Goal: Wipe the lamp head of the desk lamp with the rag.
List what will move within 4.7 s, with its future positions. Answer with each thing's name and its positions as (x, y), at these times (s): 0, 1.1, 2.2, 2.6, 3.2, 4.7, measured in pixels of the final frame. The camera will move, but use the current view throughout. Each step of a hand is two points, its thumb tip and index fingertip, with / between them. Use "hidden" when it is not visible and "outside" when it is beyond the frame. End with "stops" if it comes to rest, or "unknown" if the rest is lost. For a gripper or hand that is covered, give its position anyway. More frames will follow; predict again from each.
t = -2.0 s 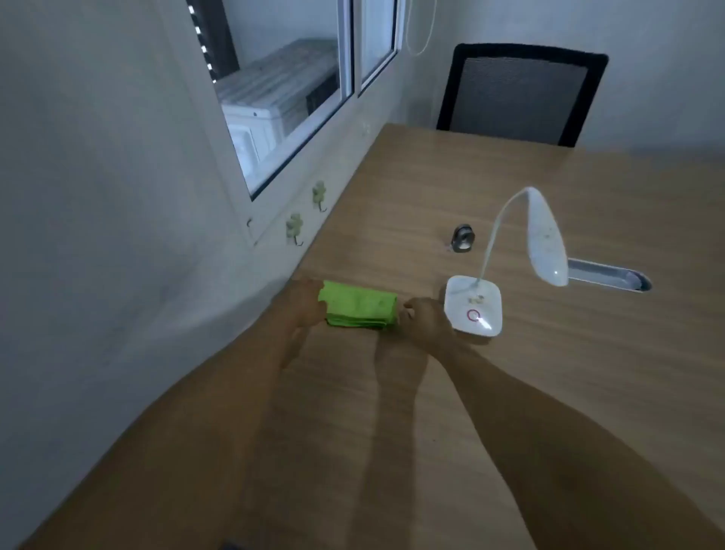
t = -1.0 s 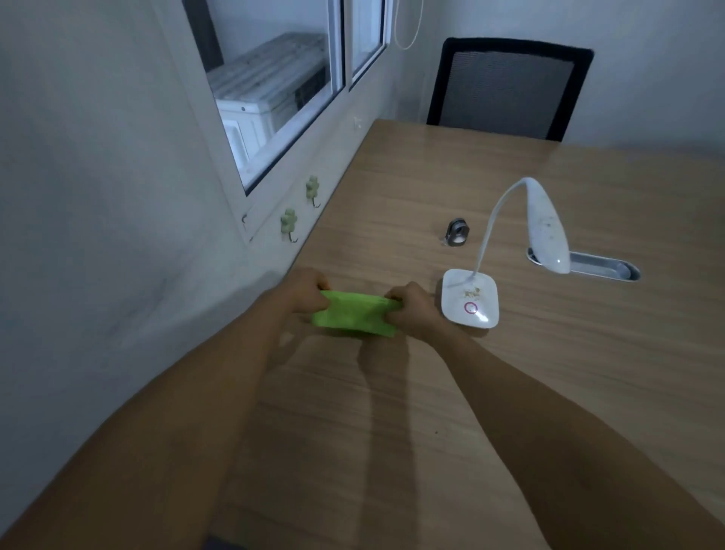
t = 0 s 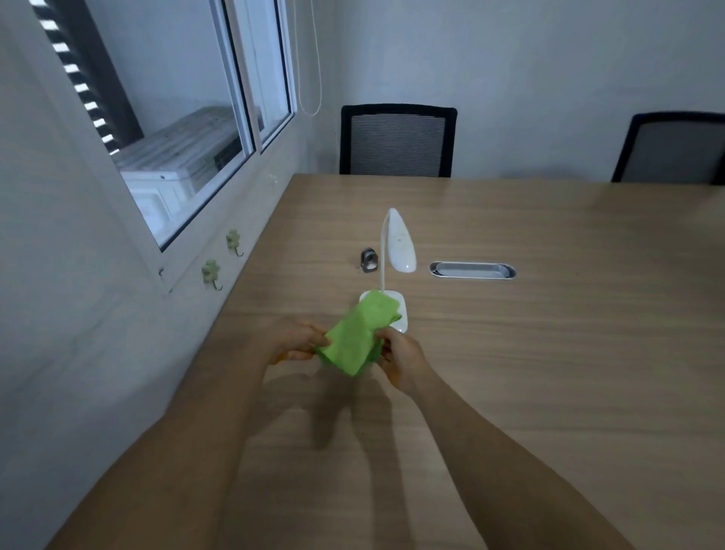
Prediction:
green rag: (359, 333) (432, 201) (416, 265) (417, 245) (402, 273) (396, 249)
left hand: (330, 342)/(330, 337) (395, 209)/(392, 211) stops
right hand: (374, 338)/(370, 328) (449, 224)/(440, 201) (451, 280)/(427, 269) (455, 267)/(434, 248) (441, 289)/(408, 284) (440, 262)/(405, 258)

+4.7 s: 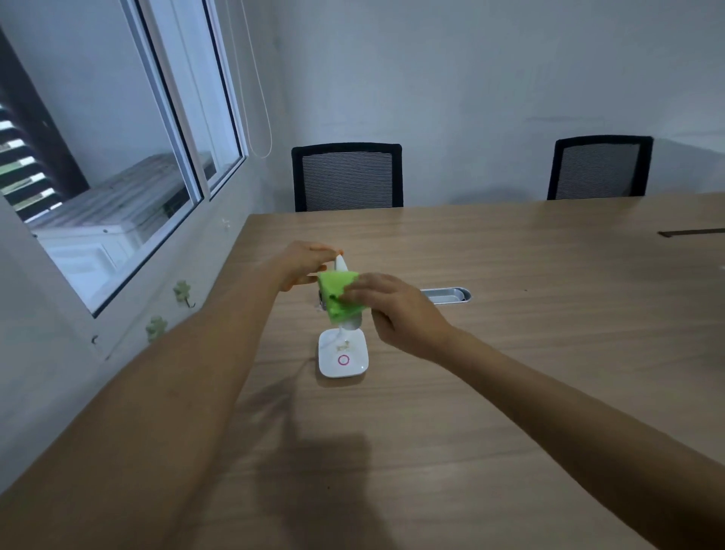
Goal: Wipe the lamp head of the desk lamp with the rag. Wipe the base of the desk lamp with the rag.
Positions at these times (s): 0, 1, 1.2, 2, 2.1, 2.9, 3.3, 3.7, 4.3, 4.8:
green rag: (339, 294) (346, 287) (356, 341) (394, 328) (384, 336) (350, 354) (353, 349) (344, 376) (331, 354) (326, 351)
left hand: (342, 253)/(342, 254) (342, 255)/(343, 255) (343, 255)/(342, 256) (326, 257)/(323, 262) (308, 288)/(305, 288) (262, 417)/(256, 398) stops
right hand: (381, 303)/(349, 301) (388, 304)/(354, 294) (395, 346)/(363, 339) (426, 345)/(402, 324) (413, 355)/(391, 334) (359, 380)/(351, 351) (365, 367)/(355, 348) (359, 388)/(348, 374) (342, 370)/(336, 355) (328, 366)/(331, 354)

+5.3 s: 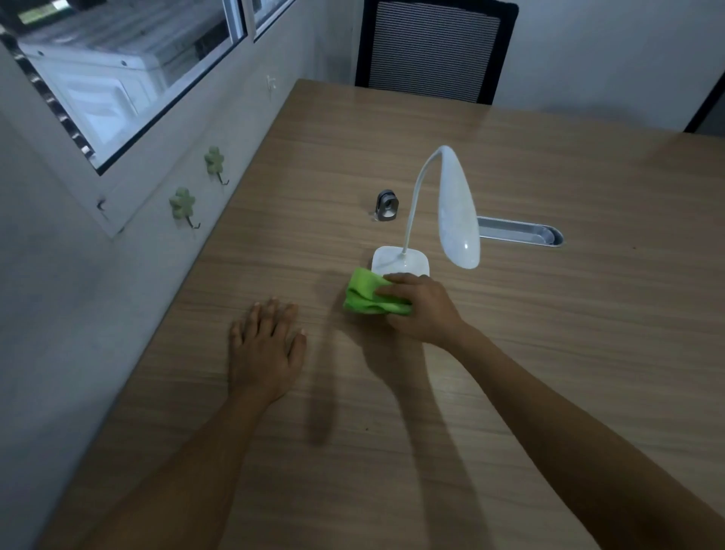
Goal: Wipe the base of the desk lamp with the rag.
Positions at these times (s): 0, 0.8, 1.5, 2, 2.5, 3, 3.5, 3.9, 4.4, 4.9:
green rag: (372, 294) (378, 255) (355, 264) (374, 296) (396, 278) (360, 307) (430, 274) (450, 273) (427, 257) (430, 273)
right hand: (390, 317)/(379, 292) (385, 281)/(390, 271) (359, 283)/(366, 276) (391, 329)/(384, 306) (404, 316)/(403, 294) (373, 331)/(371, 319) (424, 299)/(428, 274) (438, 290)/(444, 274) (431, 273)/(431, 257) (424, 302)/(431, 271)

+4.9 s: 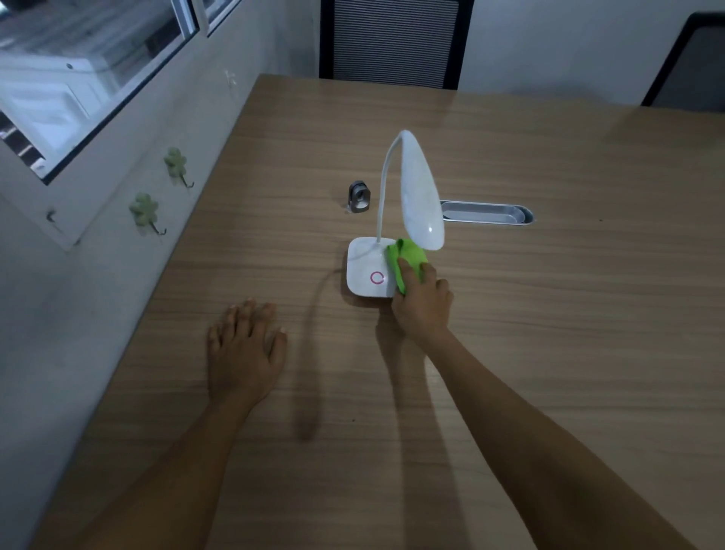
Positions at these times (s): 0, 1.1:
green rag: (406, 260) (293, 237)
right hand: (402, 290)/(406, 258) (307, 228)/(302, 215)

